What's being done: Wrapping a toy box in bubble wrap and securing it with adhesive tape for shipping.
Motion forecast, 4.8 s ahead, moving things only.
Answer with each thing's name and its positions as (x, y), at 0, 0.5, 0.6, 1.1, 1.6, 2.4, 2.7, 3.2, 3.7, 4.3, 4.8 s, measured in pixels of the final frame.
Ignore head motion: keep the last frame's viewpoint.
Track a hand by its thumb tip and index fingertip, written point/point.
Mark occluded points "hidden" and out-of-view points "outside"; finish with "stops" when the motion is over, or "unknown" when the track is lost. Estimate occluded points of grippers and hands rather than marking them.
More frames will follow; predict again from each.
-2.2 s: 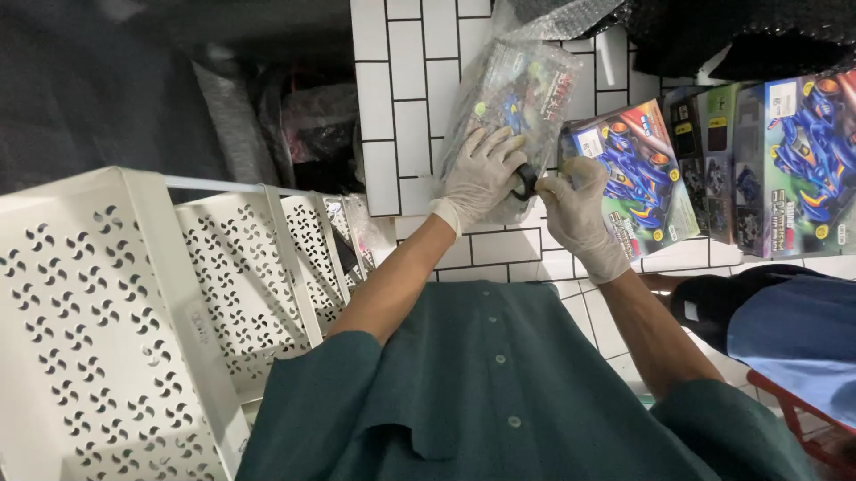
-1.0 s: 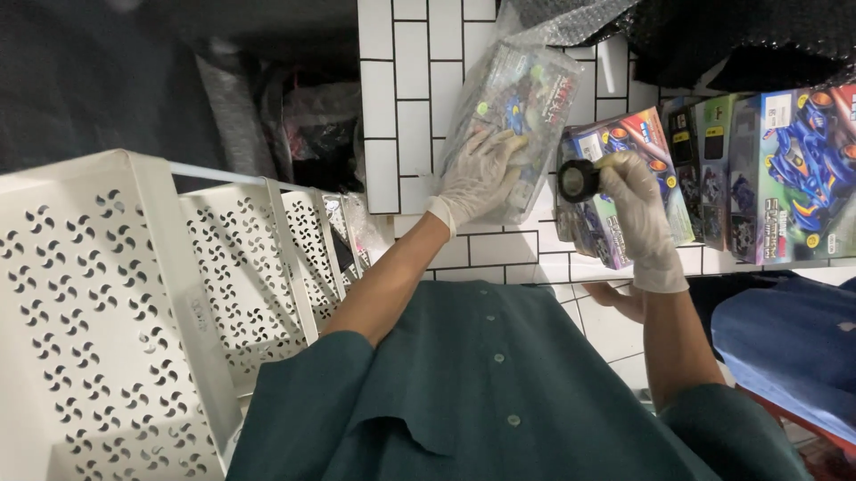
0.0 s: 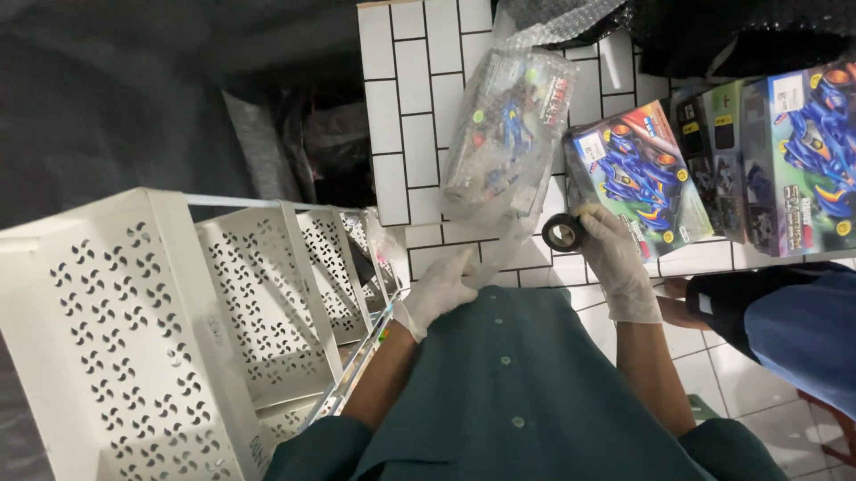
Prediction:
black tape roll: (562, 234) (551, 223) (549, 220) (541, 218) (536, 212) (533, 212) (531, 212) (530, 212) (541, 216) (520, 156) (500, 146)
left hand: (478, 296)/(477, 254) (479, 203)/(472, 182) (473, 203)/(475, 200) (462, 190)/(467, 187) (472, 184)/(478, 149) (472, 172)/(474, 169) (480, 188)/(476, 188) (491, 171)/(490, 167) (500, 175)/(479, 145) (481, 175)/(476, 173) (481, 162)/(475, 156)
right hand: (582, 214)/(576, 212) (571, 202)/(564, 201) (565, 200)/(560, 201) (552, 194)/(547, 195) (532, 182)/(529, 186) (530, 185)/(526, 186) (529, 186)/(527, 188) (528, 185)/(523, 188) (547, 188)/(541, 192) (509, 159)/(503, 150) (495, 155)/(482, 137)

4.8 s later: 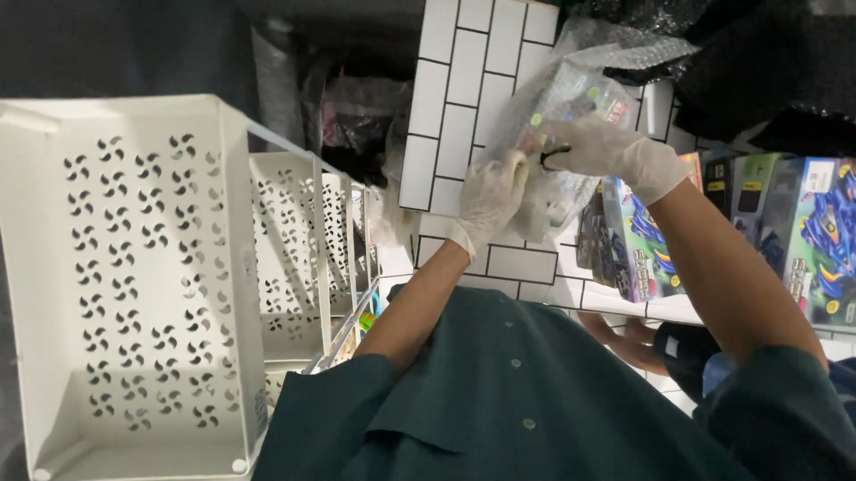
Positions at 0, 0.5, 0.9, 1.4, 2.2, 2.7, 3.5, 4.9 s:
black tape roll: (554, 158) (539, 159) (536, 160) (541, 165) (546, 172) (549, 174) (547, 157) (529, 155)
left hand: (526, 169)/(521, 162) (532, 165)/(522, 165) (530, 169)/(522, 161) (527, 174)/(520, 169) (536, 179)/(522, 182) (533, 179)/(532, 174) (531, 166)/(525, 170) (528, 159)/(497, 151)
right hand: (548, 165)/(537, 145) (539, 177)/(528, 148) (537, 173)/(530, 122) (534, 181)/(522, 125) (538, 161)/(543, 154) (553, 134)/(564, 132) (549, 167)/(553, 142) (529, 163)/(531, 154)

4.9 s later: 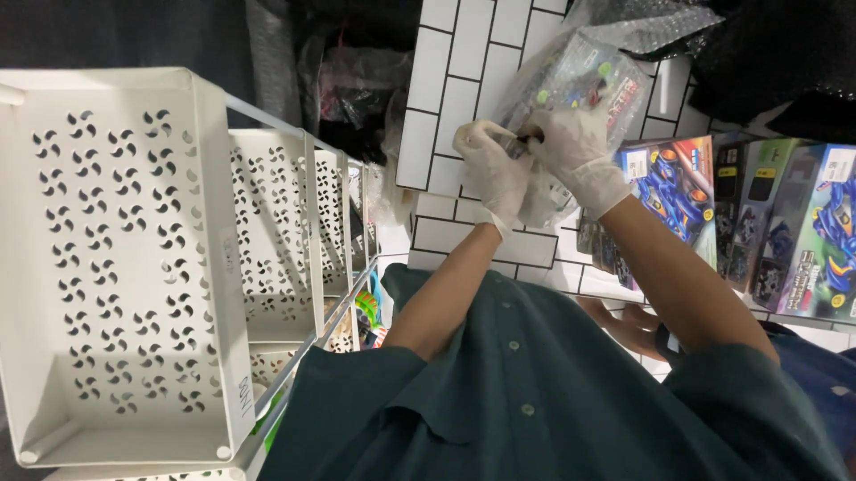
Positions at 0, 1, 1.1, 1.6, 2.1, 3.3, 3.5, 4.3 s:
toy box in clear bubble wrap: (567, 114) (567, 115) (565, 115) (562, 113) (570, 114) (573, 115) (576, 114) (583, 120)
black tape roll: (532, 135) (538, 130) (538, 127) (529, 126) hidden (544, 124) (553, 124) (578, 140)
left hand: (531, 140)/(498, 130) (527, 138)/(517, 118) (529, 140)/(516, 122) (527, 132)/(515, 122) (540, 130)/(522, 119) (545, 132)/(521, 110) (547, 131)/(520, 104) (526, 141)/(520, 122)
right hand: (531, 144)/(534, 134) (541, 146)/(545, 111) (538, 143)/(543, 110) (542, 125)/(542, 127) (546, 133)/(548, 132) (539, 135)/(534, 110) (547, 145)/(542, 116) (596, 208)/(587, 177)

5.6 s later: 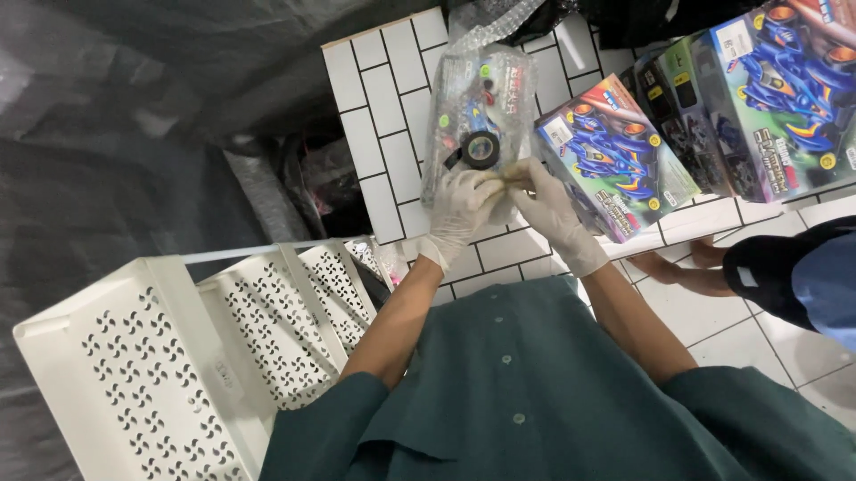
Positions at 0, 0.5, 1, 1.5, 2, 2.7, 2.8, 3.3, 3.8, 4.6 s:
left hand: (501, 191)/(503, 186) (500, 180)/(496, 178) (501, 194)/(492, 184) (519, 227)/(505, 180) (500, 190)/(505, 175) (501, 184)/(471, 128) (500, 188)/(455, 119) (495, 186)/(455, 145) (498, 192)/(461, 148) (500, 192)/(470, 158)
right hand: (513, 192)/(506, 172) (511, 182)/(517, 174) (512, 173)/(518, 167) (515, 172)/(527, 169) (512, 180)/(516, 170) (504, 126)/(503, 112) (503, 133)/(508, 116) (486, 174)/(465, 130) (470, 172)/(455, 135) (471, 165)/(469, 144)

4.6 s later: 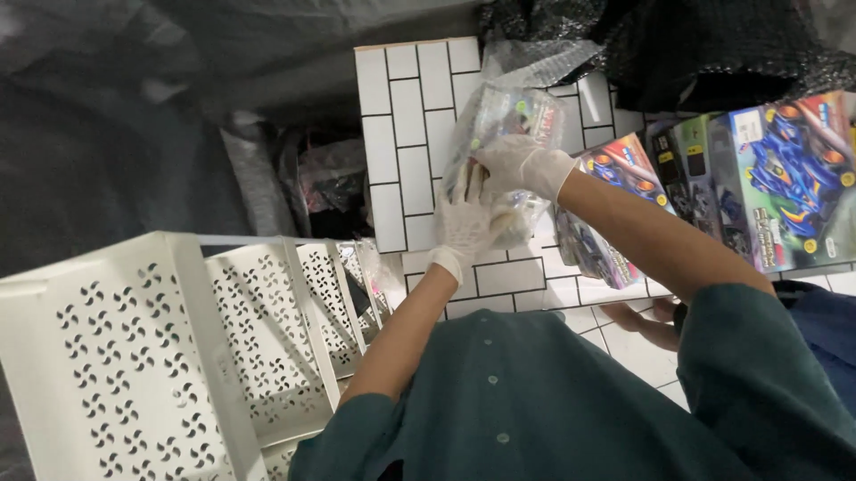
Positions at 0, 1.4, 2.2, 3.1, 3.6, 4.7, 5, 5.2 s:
toy box in clear bubble wrap: (506, 154) (509, 142) (519, 139) (521, 143) (522, 143) (515, 142) stops
black tape roll: hidden (617, 20) (622, 115) (538, 243) (539, 259) (608, 99) (561, 146) (566, 137)
left hand: (511, 217)/(489, 179) (516, 209)/(487, 162) (523, 201)/(491, 148) (516, 206)/(500, 130) (516, 206)/(507, 140) (517, 208)/(520, 149) (517, 202)/(520, 173) (512, 191)/(519, 169)
right hand: (486, 186)/(486, 166) (603, 41)/(606, 37) (599, 138)/(600, 119) (515, 256)/(524, 239) (531, 258)/(538, 248) (580, 108)/(578, 92) (553, 157)/(543, 136) (550, 150)/(539, 131)

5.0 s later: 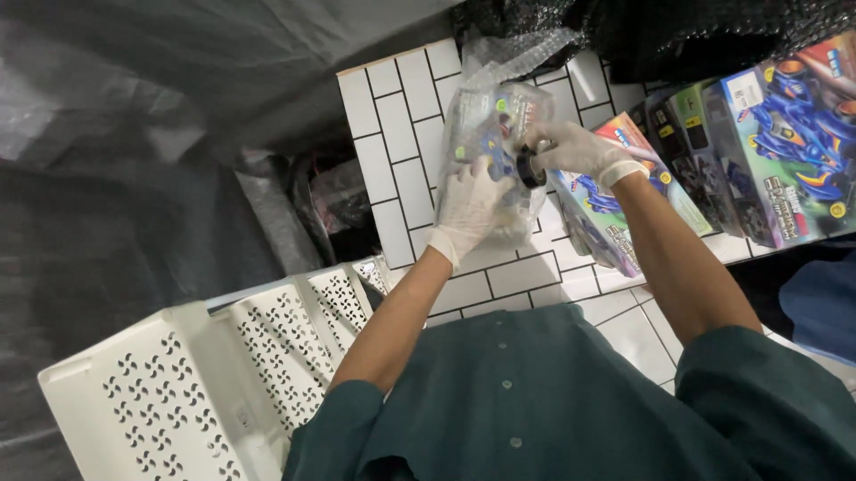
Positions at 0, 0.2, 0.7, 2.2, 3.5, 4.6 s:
black tape roll: (530, 168) (530, 162) (523, 168) (526, 165) (539, 147) (561, 122)
left hand: (509, 216)/(507, 188) (502, 206)/(505, 184) (500, 220)/(495, 176) (506, 214)/(505, 196) (523, 185)/(515, 174) (522, 182)/(517, 177)
right hand: (534, 170)/(522, 150) (529, 165)/(516, 145) (515, 171)/(506, 152) (511, 167)/(510, 161) (532, 184)/(507, 160) (546, 130)/(536, 129)

